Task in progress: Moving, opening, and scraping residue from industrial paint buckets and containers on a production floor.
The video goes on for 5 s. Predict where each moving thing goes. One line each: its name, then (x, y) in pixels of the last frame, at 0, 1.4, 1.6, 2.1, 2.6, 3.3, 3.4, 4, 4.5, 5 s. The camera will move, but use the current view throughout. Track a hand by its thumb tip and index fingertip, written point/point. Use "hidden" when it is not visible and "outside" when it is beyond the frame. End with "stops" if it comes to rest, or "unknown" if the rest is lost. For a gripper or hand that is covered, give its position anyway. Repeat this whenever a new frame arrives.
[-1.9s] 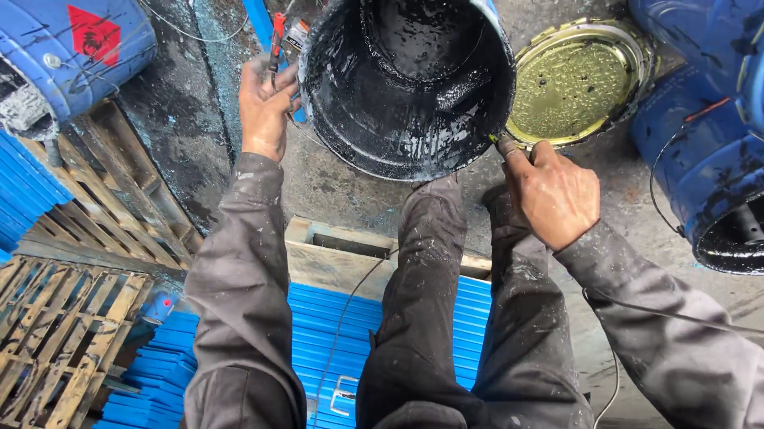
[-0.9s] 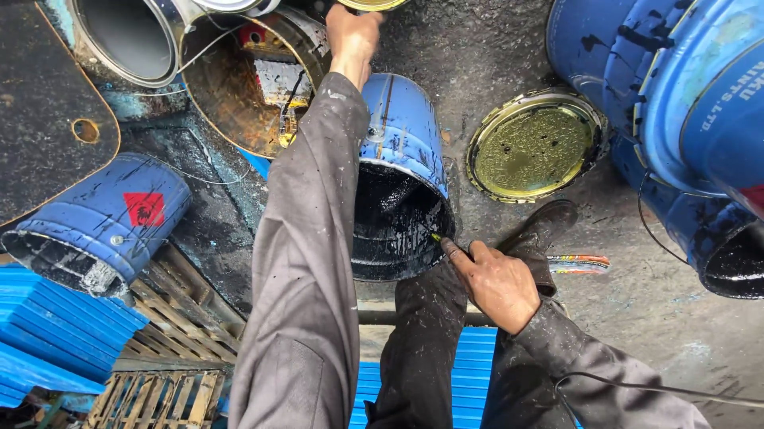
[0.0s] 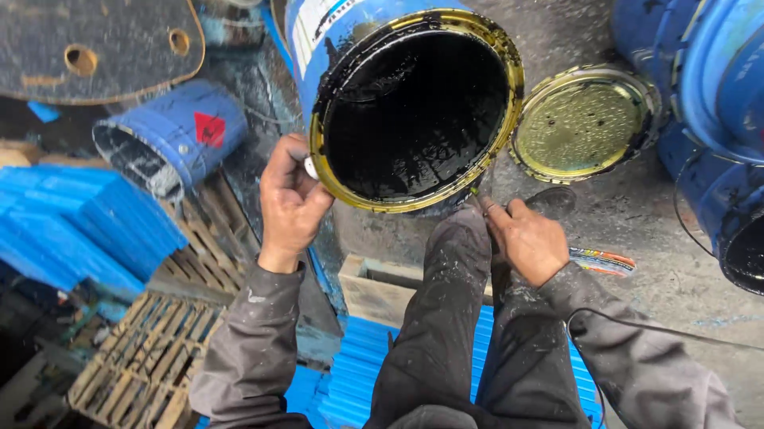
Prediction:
small blue paint can with gold rim: (400, 101) (256, 223) (266, 215) (290, 219) (285, 219) (284, 214) (280, 216) (296, 230) (361, 264) (437, 315)
paint roller with yellow handle: (475, 193) (450, 168) (457, 167) (433, 163) (452, 140) (443, 149) (436, 155) (456, 143) (500, 156) (534, 154)
left hand: (335, 179)/(316, 158) (358, 254)/(350, 266) (345, 258)/(347, 265) (346, 260)/(342, 279) (362, 256)/(343, 272) (365, 258)/(347, 270) (365, 258)/(346, 270) (372, 277)/(349, 286) (377, 326)/(343, 314) (422, 374)/(402, 346)
right hand: (495, 228)/(484, 203) (503, 235)/(494, 211) (509, 236)/(498, 210) (512, 236)/(504, 210) (537, 215)/(534, 195) (519, 208)/(520, 199) (516, 208)/(517, 197) (536, 200)/(533, 184) (572, 205)/(564, 188) (592, 199)/(589, 185)

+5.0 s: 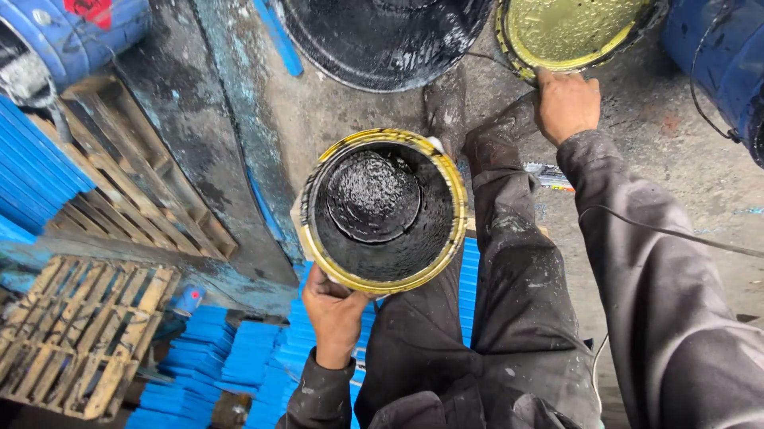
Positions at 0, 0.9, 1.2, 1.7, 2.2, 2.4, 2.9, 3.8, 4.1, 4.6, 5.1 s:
small blue paint can with gold rim: (382, 212) (351, 185) (236, 156) (375, 127) (375, 194) (344, 201) (403, 154) (300, 166) (307, 157) (284, 189) (371, 238)
left hand: (366, 275)/(343, 250) (364, 261)/(334, 254) (325, 222)/(283, 244) (385, 225)/(360, 208) (301, 260)/(310, 243) (275, 259)/(283, 232) (327, 292)/(266, 262) (151, 262)/(152, 231) (153, 284)/(153, 257) (185, 252)/(179, 227) (264, 313)/(252, 286)
right hand: (551, 87)/(548, 74) (554, 124)/(561, 106) (505, 181)/(508, 166) (420, 241)/(427, 237) (399, 206)/(448, 200) (415, 180)/(444, 174) (446, 98)/(439, 79) (395, 158)/(410, 157) (404, 148)/(409, 145) (378, 171)/(378, 140) (432, 314)/(489, 272)

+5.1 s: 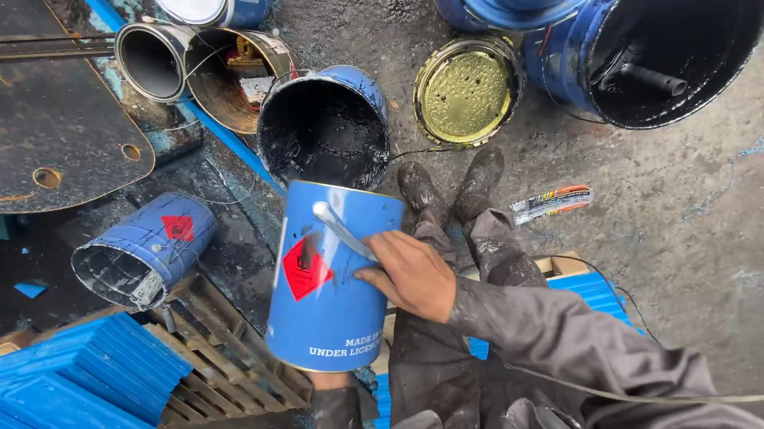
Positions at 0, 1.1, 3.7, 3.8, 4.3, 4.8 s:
small blue paint can with gold rim: (334, 274) (741, 177) (681, 111) stops
gold metal bucket with gray interior: hidden hidden outside outside (366, 65) (423, 175)
left hand: (314, 385)/(300, 370) (448, 211)/(450, 205) unknown
right hand: (358, 280)/(367, 244) outside (668, 235)/(661, 233) (664, 225)/(658, 223) (501, 91)/(489, 89) (499, 118)/(484, 118)

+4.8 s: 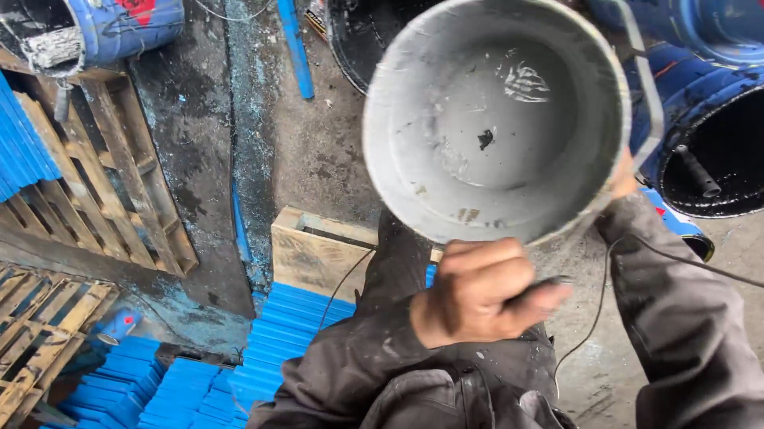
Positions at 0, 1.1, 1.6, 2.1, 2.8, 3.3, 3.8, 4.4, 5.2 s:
paint roller with yellow handle: (509, 99) (509, 99) (509, 99) (509, 99) (509, 99) (509, 99) (509, 99) (509, 99) (489, 101)
gold metal bucket with gray interior: (495, 119) (488, 111) (465, 105) (498, 99) (727, 133) outside outside hidden hidden
left hand: (565, 289)/(511, 294) (485, 188)/(475, 159) (486, 200)/(477, 175) (507, 206)/(514, 174) (644, 211)/(675, 192) outside outside (533, 73)/(527, 80) (513, 139)/(514, 129)

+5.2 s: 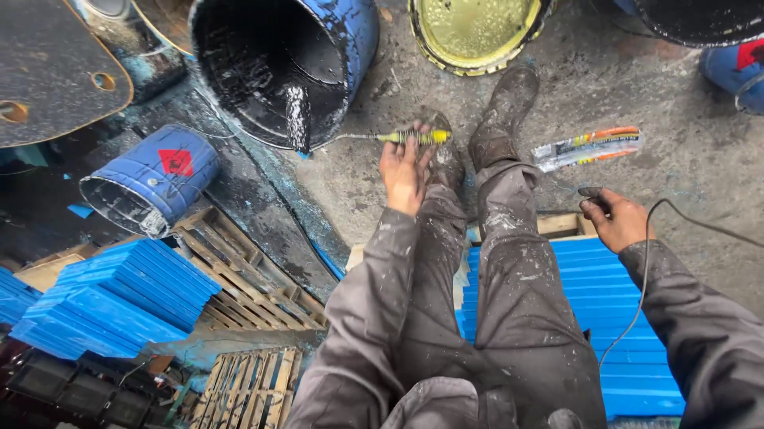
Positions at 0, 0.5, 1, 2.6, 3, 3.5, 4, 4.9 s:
paint roller with yellow handle: (358, 136) (341, 139) (374, 167) (358, 100) (374, 38) (376, 37) (379, 36) (391, 59)
left hand: (412, 139)/(410, 127) (389, 162)/(390, 149) (372, 189)/(368, 184) (383, 257)/(379, 249) (382, 256)/(380, 249) (393, 253)/(393, 251) (401, 255)/(400, 253) (395, 258)/(392, 254)
right hand: (584, 205)/(591, 193) (502, 166)/(504, 146) (372, 192)/(375, 178) (332, 144)/(341, 153) (367, 64)/(358, 59) unknown

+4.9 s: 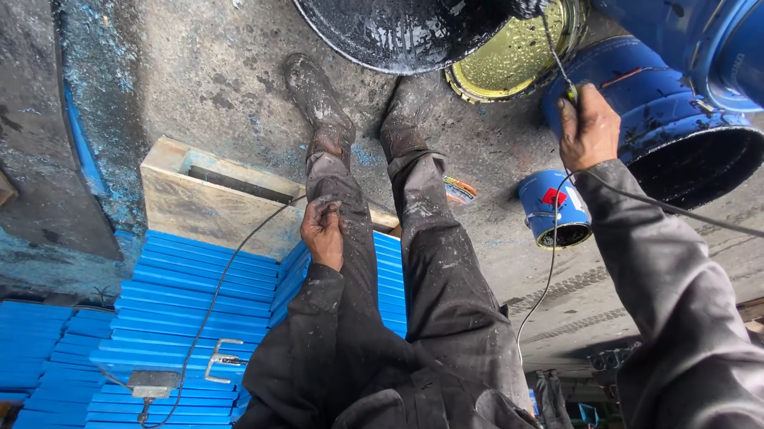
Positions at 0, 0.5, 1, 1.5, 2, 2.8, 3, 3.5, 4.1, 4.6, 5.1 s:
paint roller with yellow handle: (555, 54) (547, 43) hidden hidden hidden hidden hidden (456, 50) (481, 74) (479, 59) (455, 27)
left hand: (334, 207)/(333, 201) (334, 207)/(332, 201) (334, 180)/(335, 171) (336, 169)/(341, 164) (329, 164)/(335, 162) (326, 161)/(330, 159) (317, 161)/(320, 155) (290, 160)/(292, 153) (278, 158)/(281, 150) (270, 164)/(272, 156) (255, 126)/(267, 131)
right hand: (566, 101)/(575, 105) (567, 96)/(575, 63) (461, 36)/(445, 10) (455, 52)/(460, 55) (462, 56)/(464, 61) (425, 73)/(427, 77) (426, 79)/(416, 67) (438, 93)/(419, 67) (496, 83)/(499, 78) (524, 81)/(541, 110) (478, 93)/(497, 79)

